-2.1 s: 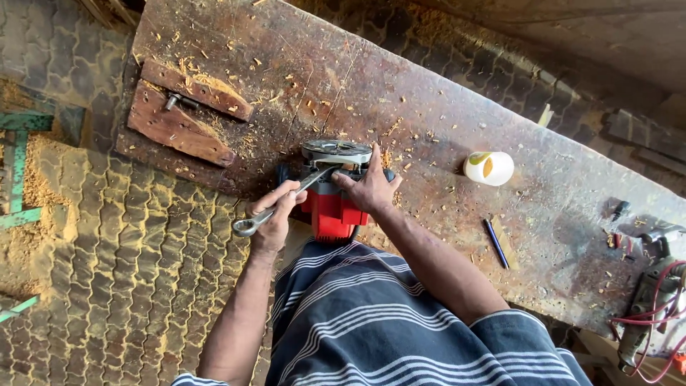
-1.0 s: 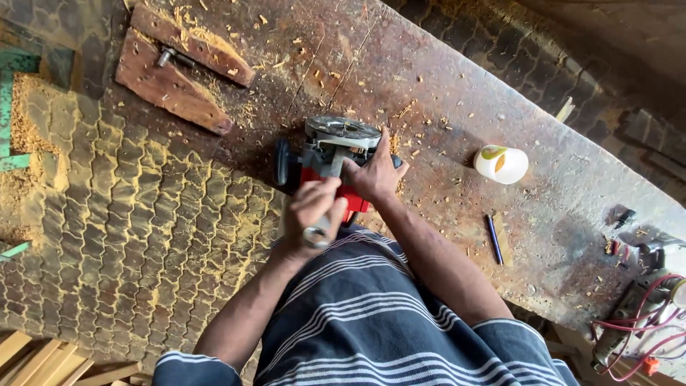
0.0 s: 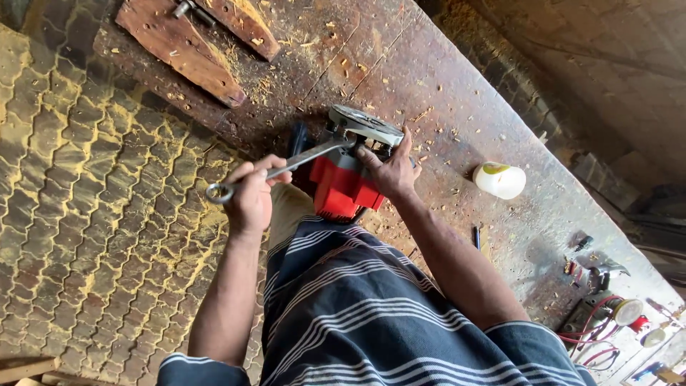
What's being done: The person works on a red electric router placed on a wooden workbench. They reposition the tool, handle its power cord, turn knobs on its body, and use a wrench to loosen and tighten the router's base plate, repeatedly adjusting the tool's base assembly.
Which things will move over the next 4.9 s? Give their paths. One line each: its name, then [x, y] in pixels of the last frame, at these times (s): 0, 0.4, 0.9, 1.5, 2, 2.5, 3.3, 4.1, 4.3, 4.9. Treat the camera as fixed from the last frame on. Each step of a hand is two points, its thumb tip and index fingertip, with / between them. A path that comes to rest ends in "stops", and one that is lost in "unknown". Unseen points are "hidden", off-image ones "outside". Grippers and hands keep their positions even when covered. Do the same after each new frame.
red electric router: [352, 166] [352, 169] [352, 164] [352, 166] [371, 144] [367, 157] [331, 179] [351, 200] [357, 197] [364, 204]
steel combination wrench: [279, 169] [280, 142] [344, 172] [394, 159] [466, 143] [505, 160] [290, 105] [300, 121] stops
left hand: [260, 173]/[264, 187] [272, 136]/[273, 145] [353, 166]/[348, 172] [388, 228]/[360, 214] [484, 208]/[466, 197] [499, 242]/[487, 233] [288, 155]/[288, 156] [381, 199]/[366, 168] [386, 202]/[363, 171] [394, 207]/[364, 168]
right hand: [358, 153]/[409, 128] [359, 154]/[408, 129] [361, 155]/[405, 129] [364, 161]/[402, 128] [375, 148]/[397, 117] [370, 154]/[401, 114] [348, 151]/[358, 135] [403, 187]/[395, 185] [398, 183]/[397, 193] [403, 195]/[401, 200]

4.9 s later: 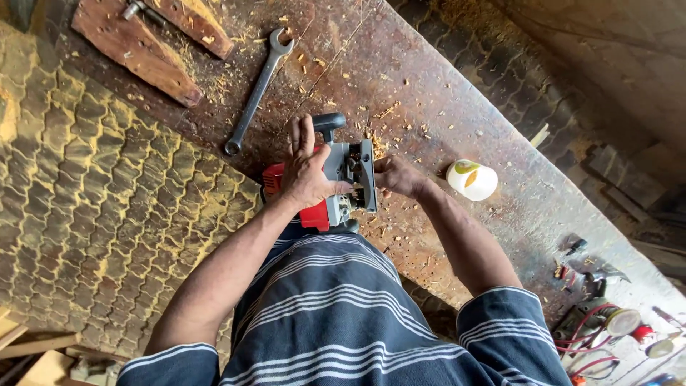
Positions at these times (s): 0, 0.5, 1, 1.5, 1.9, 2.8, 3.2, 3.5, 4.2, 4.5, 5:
left hand: [351, 189]/[327, 147] [354, 191]/[329, 154] [352, 191]/[327, 152] [350, 192]/[325, 156] [351, 191]/[325, 158] [349, 192]/[324, 155] [347, 193]/[324, 159] [348, 194]/[325, 162] stops
right hand: [365, 177]/[366, 183] [360, 181]/[365, 185] [375, 183]/[369, 187] [361, 176]/[363, 185] [360, 171]/[358, 185] [374, 177]/[373, 176] [373, 173]/[374, 189] [362, 175]/[358, 187] [358, 197]/[357, 189] [366, 188]/[364, 189] [356, 191]/[352, 181]

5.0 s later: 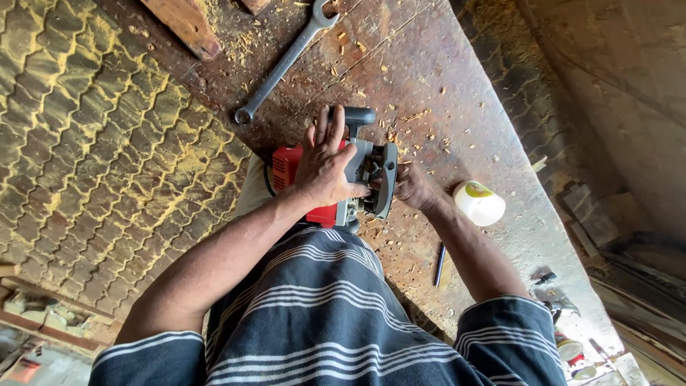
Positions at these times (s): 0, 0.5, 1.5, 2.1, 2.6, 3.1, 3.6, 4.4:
red electric router: [337, 177] [329, 166] [337, 149] [346, 143] [342, 135] [340, 141] stops
steel combination wrench: [285, 62] [277, 47] [269, 44] [355, 175] [363, 216] [320, 117] [353, 67] [347, 213]
left hand: [364, 193]/[347, 154] [255, 97]/[253, 79] [295, 62]/[288, 61] [366, 189]/[361, 182] [377, 244]/[385, 223] [335, 127]/[343, 129] [368, 66]/[362, 73] [355, 246]/[353, 232]
right hand: [373, 186]/[369, 173] [429, 165]/[426, 160] [360, 161]/[391, 200] [361, 154]/[392, 192] [356, 149]/[386, 186] [360, 152]/[389, 190] [360, 157]/[389, 190] [361, 177]/[393, 202]

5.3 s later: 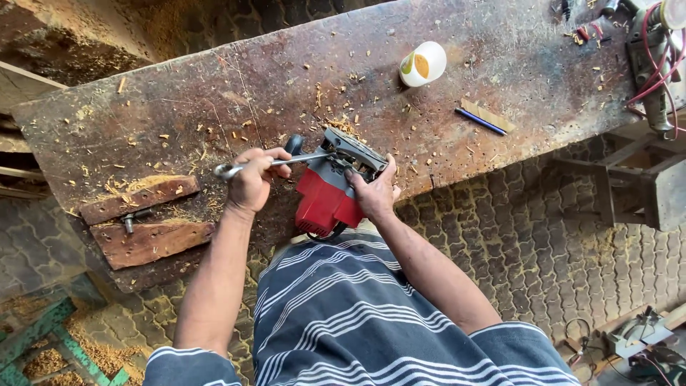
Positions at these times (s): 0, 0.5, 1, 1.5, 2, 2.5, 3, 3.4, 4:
red electric router: [336, 184] [339, 183] [363, 188] [360, 198] [365, 196] [370, 180] [370, 177] [358, 182] [337, 212]
steel combination wrench: [274, 163] [354, 202] [290, 230] [262, 173] [273, 169] stops
left hand: [265, 160]/[273, 164] [373, 220]/[372, 218] [286, 238]/[293, 224] [292, 202]/[290, 203] [381, 177]/[343, 186] [382, 180]/[351, 187] [383, 179]/[354, 188] [375, 180]/[349, 188] [300, 207]/[298, 220]
right hand: [349, 174]/[392, 154] [350, 170]/[395, 156] [385, 175]/[404, 153] [368, 161]/[367, 166] [380, 168]/[374, 170] [386, 165]/[384, 165] [380, 163]/[380, 159] [387, 152]/[387, 149] [403, 134]/[399, 135]

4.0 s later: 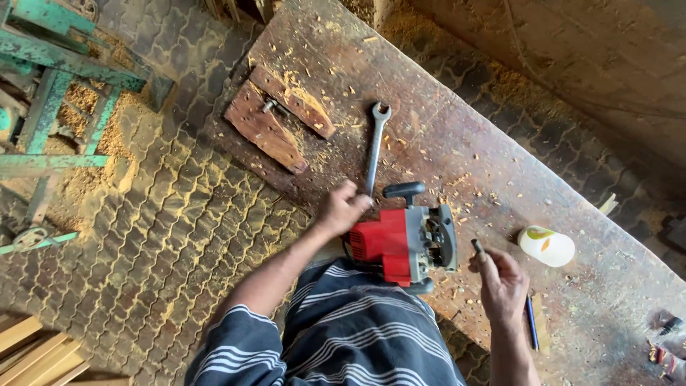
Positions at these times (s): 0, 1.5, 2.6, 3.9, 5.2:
red electric router: [403, 242] [403, 242] [441, 251] [425, 257] [435, 261]
router bit with silver shank: [269, 105] [333, 212] [475, 266] hidden hidden
dark metal router bit: [479, 250] [306, 134] stops
left hand: [366, 199]/[352, 204] [321, 213]/[334, 213] [431, 263]/[414, 250] [442, 279]/[420, 261] [449, 281]/[426, 265]
right hand: [484, 256]/[479, 252] [336, 222]/[342, 197] [472, 271]/[476, 261] [475, 256]/[469, 254] [466, 266]/[469, 262]

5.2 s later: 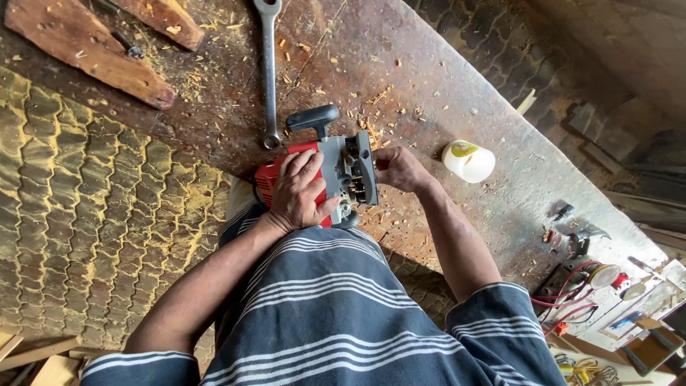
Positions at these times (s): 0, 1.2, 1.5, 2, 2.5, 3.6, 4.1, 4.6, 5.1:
red electric router: [319, 178] [316, 178] [301, 173] [303, 170] [301, 163] [303, 161] [299, 161] [304, 164] [308, 165]
steel combination wrench: [270, 70] [270, 70] [270, 70] [270, 70] [270, 70] [270, 70] [270, 70] [270, 70] [261, 53]
left hand: [338, 198]/[316, 184] [329, 180]/[334, 140] [324, 173]/[327, 148] [329, 147]/[328, 148] [324, 144]/[325, 149] [322, 147]/[323, 150] [318, 144]/[318, 150] [293, 121]/[278, 130] [254, 86]/[263, 82]
right hand: [365, 176]/[369, 171] [334, 220]/[336, 201] [308, 196]/[332, 182] [302, 180]/[326, 181] [317, 165]/[325, 168] [319, 179]/[333, 174] [319, 181]/[330, 174] [322, 197]/[343, 196] [329, 174]/[371, 195]

